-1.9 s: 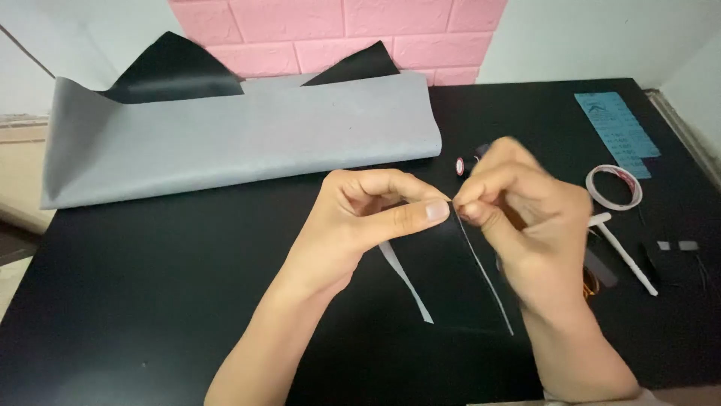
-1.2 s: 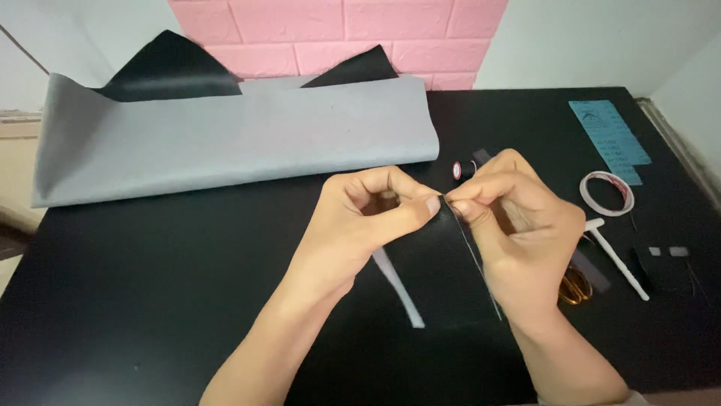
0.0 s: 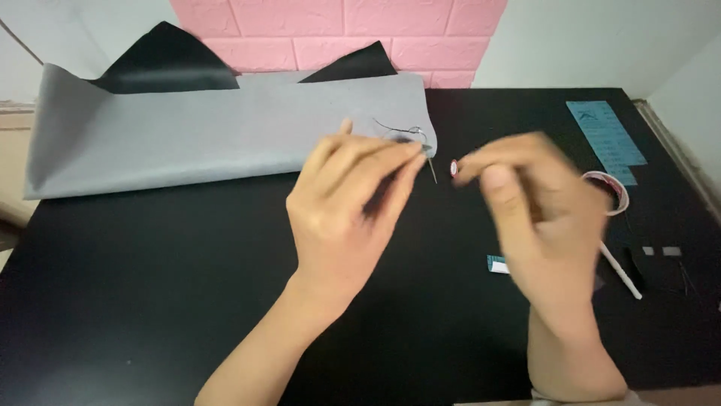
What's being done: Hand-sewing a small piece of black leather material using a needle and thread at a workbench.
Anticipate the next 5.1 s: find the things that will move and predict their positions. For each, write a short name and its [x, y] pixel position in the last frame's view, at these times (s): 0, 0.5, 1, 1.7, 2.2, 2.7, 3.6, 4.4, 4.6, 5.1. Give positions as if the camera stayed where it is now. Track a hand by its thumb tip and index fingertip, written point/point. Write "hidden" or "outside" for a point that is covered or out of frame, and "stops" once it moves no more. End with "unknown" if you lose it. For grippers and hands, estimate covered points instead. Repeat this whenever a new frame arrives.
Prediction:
small black leather piece: [385, 189] [415, 177] [412, 194] [388, 167] [428, 203] [433, 202] [441, 200] [444, 185] [463, 179] [460, 208]
sewing needle with black thread: [431, 168] [458, 169] [486, 169] [461, 176] [445, 179] [446, 170] [450, 177] [455, 181] [460, 186] [449, 198]
left hand: [419, 155]/[415, 150] [412, 160]/[414, 155] [432, 171]/[428, 176] [378, 134]/[379, 137] [418, 164]/[423, 155] [428, 174]/[434, 164] [438, 179]/[443, 165] [441, 175]/[440, 175] [446, 186]/[449, 185] [432, 181]/[438, 178]
right hand: [489, 161]/[462, 170] [443, 199]/[449, 239] [516, 153]/[498, 165] [703, 140]/[645, 109] [451, 192]/[447, 183] [466, 182]/[459, 176] [474, 182]/[460, 177] [468, 188]/[463, 194] [473, 187]/[468, 199] [433, 221]/[460, 172]

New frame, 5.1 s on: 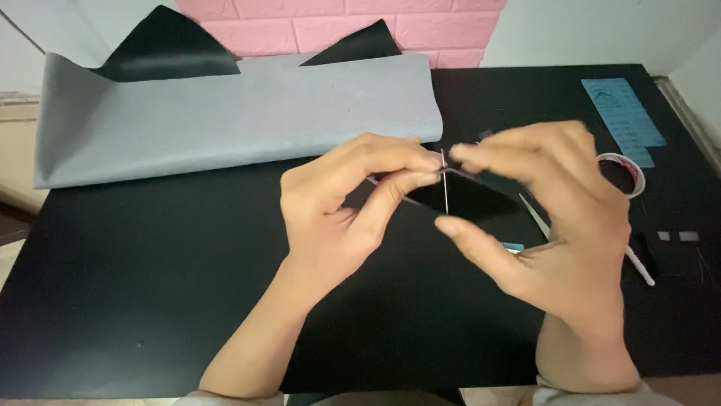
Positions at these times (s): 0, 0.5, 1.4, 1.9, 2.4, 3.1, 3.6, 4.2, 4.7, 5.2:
small black leather piece: [456, 197] [448, 232] [448, 241] [453, 257] [458, 250] [435, 244] [435, 246] [447, 275] [435, 281] [433, 275]
sewing needle with black thread: [445, 186] [457, 198] hidden hidden hidden [473, 188] [471, 192] [478, 211] [466, 214] [466, 213]
left hand: [427, 169]/[433, 166] [439, 186]/[450, 189] [449, 202]/[457, 182] [461, 211]/[465, 198] [444, 197]/[447, 182] [446, 197]/[453, 190] [450, 199]/[455, 195] [466, 219]/[467, 215] [451, 221]/[454, 219] [454, 217]/[450, 222]
right hand: [431, 211]/[458, 159] [429, 211]/[465, 189] outside/[690, 115] unknown

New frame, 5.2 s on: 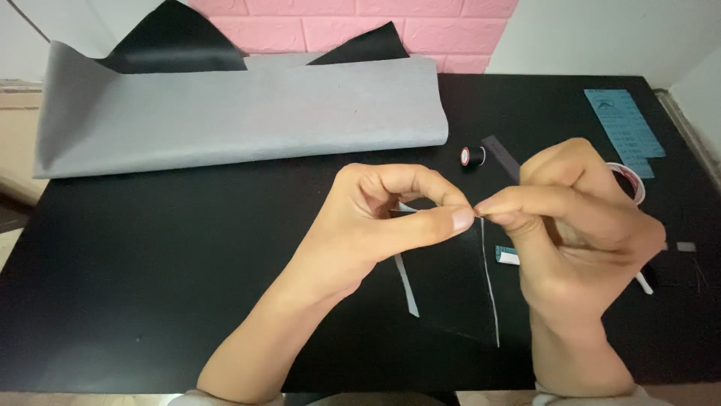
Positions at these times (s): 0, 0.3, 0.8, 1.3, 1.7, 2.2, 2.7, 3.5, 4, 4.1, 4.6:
small black leather piece: [445, 274] [450, 283] [442, 275] [444, 270] [451, 274] [453, 257] [449, 247] [419, 188] [393, 166] [413, 174] [314, 130]
sewing needle with black thread: [477, 215] [477, 211] [472, 205] [473, 196] [479, 196] [479, 178] [474, 183] [471, 152] [516, 141] [521, 165] [500, 166]
left hand: [467, 218]/[463, 222] [462, 217]/[467, 215] [462, 210]/[465, 212] [463, 203]/[466, 205] [467, 200]/[472, 206] [449, 187]/[455, 191] [460, 189]/[463, 190] [461, 159]/[461, 155] [435, 131]/[432, 125] [451, 140]/[445, 137] [330, 79]/[333, 92]
right hand: [488, 186]/[486, 210] [486, 197]/[483, 205] [489, 182]/[483, 199] [500, 173]/[483, 192] [505, 168]/[487, 190] [487, 176]/[497, 172] [477, 182]/[483, 185] [467, 166]/[466, 211] [517, 135]/[516, 153] [540, 153]/[539, 168] [629, 164]/[604, 178]

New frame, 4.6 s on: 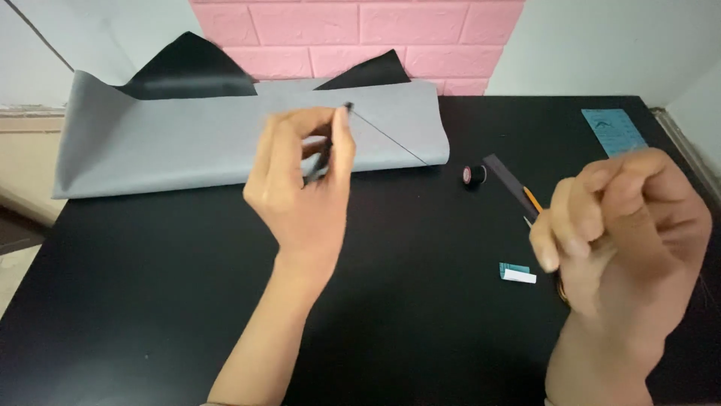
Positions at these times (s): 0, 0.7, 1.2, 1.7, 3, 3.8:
small black leather piece: [320, 156] [445, 230] [453, 231] [443, 200] [453, 169] [445, 218]
sewing needle with black thread: [494, 187] [468, 188] [477, 193] [470, 190] [478, 197] [456, 201]
left hand: [335, 110]/[338, 122] [449, 183]/[462, 179] [461, 192]/[469, 184] [460, 182]/[458, 181] [471, 193]/[468, 198] [451, 188]/[452, 184]
right hand: [613, 186]/[591, 199] [479, 188]/[483, 188] [489, 194]/[492, 191] [486, 191]/[487, 202] [497, 189]/[490, 206] [440, 227]/[471, 185]

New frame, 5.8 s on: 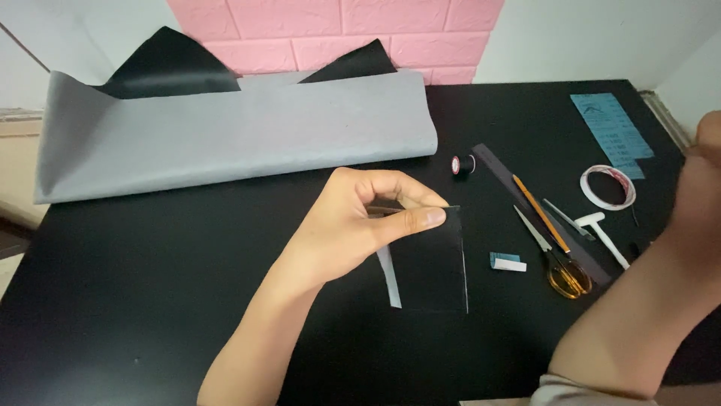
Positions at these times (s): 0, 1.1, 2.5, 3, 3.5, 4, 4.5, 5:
small black leather piece: [422, 259] [407, 227] [409, 234] [413, 234] [416, 252] [415, 251] [426, 259] [425, 248]
left hand: [441, 218]/[445, 207] [439, 189]/[436, 177] [451, 229]/[457, 219] [459, 232]/[461, 221] [450, 217]/[457, 208] [449, 217]/[454, 207] [453, 228]/[463, 215] [450, 203]/[454, 187]
right hand: [673, 117]/[675, 135] [461, 175]/[458, 184] [491, 188]/[483, 205] [536, 180]/[487, 207] [494, 172]/[477, 205] [480, 181]/[475, 207] [482, 179]/[479, 217] [464, 187]/[466, 203]

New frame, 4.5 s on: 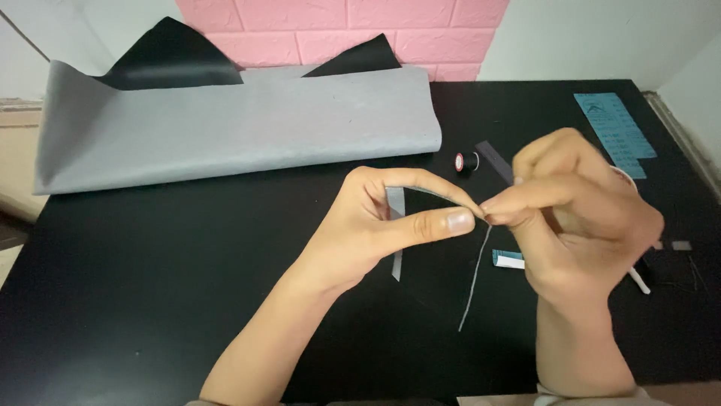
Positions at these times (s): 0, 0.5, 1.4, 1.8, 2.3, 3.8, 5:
small black leather piece: [437, 255] [435, 244] [430, 238] [390, 174] [400, 183] [410, 216] [411, 199]
sewing needle with black thread: [484, 219] [481, 205] [474, 182] [439, 167] [449, 184] [450, 175] [459, 178]
left hand: [466, 223]/[475, 210] [461, 199]/[466, 183] [451, 196]/[459, 180] [426, 157]/[431, 148] [398, 140]/[395, 124] [434, 178]/[443, 159] [449, 178]/[453, 165]
right hand: [493, 175]/[489, 213] [474, 183]/[476, 199] [485, 169]/[482, 180] [529, 128]/[504, 153] [454, 200]/[458, 235] [461, 177]/[461, 176] [474, 184]/[469, 176]

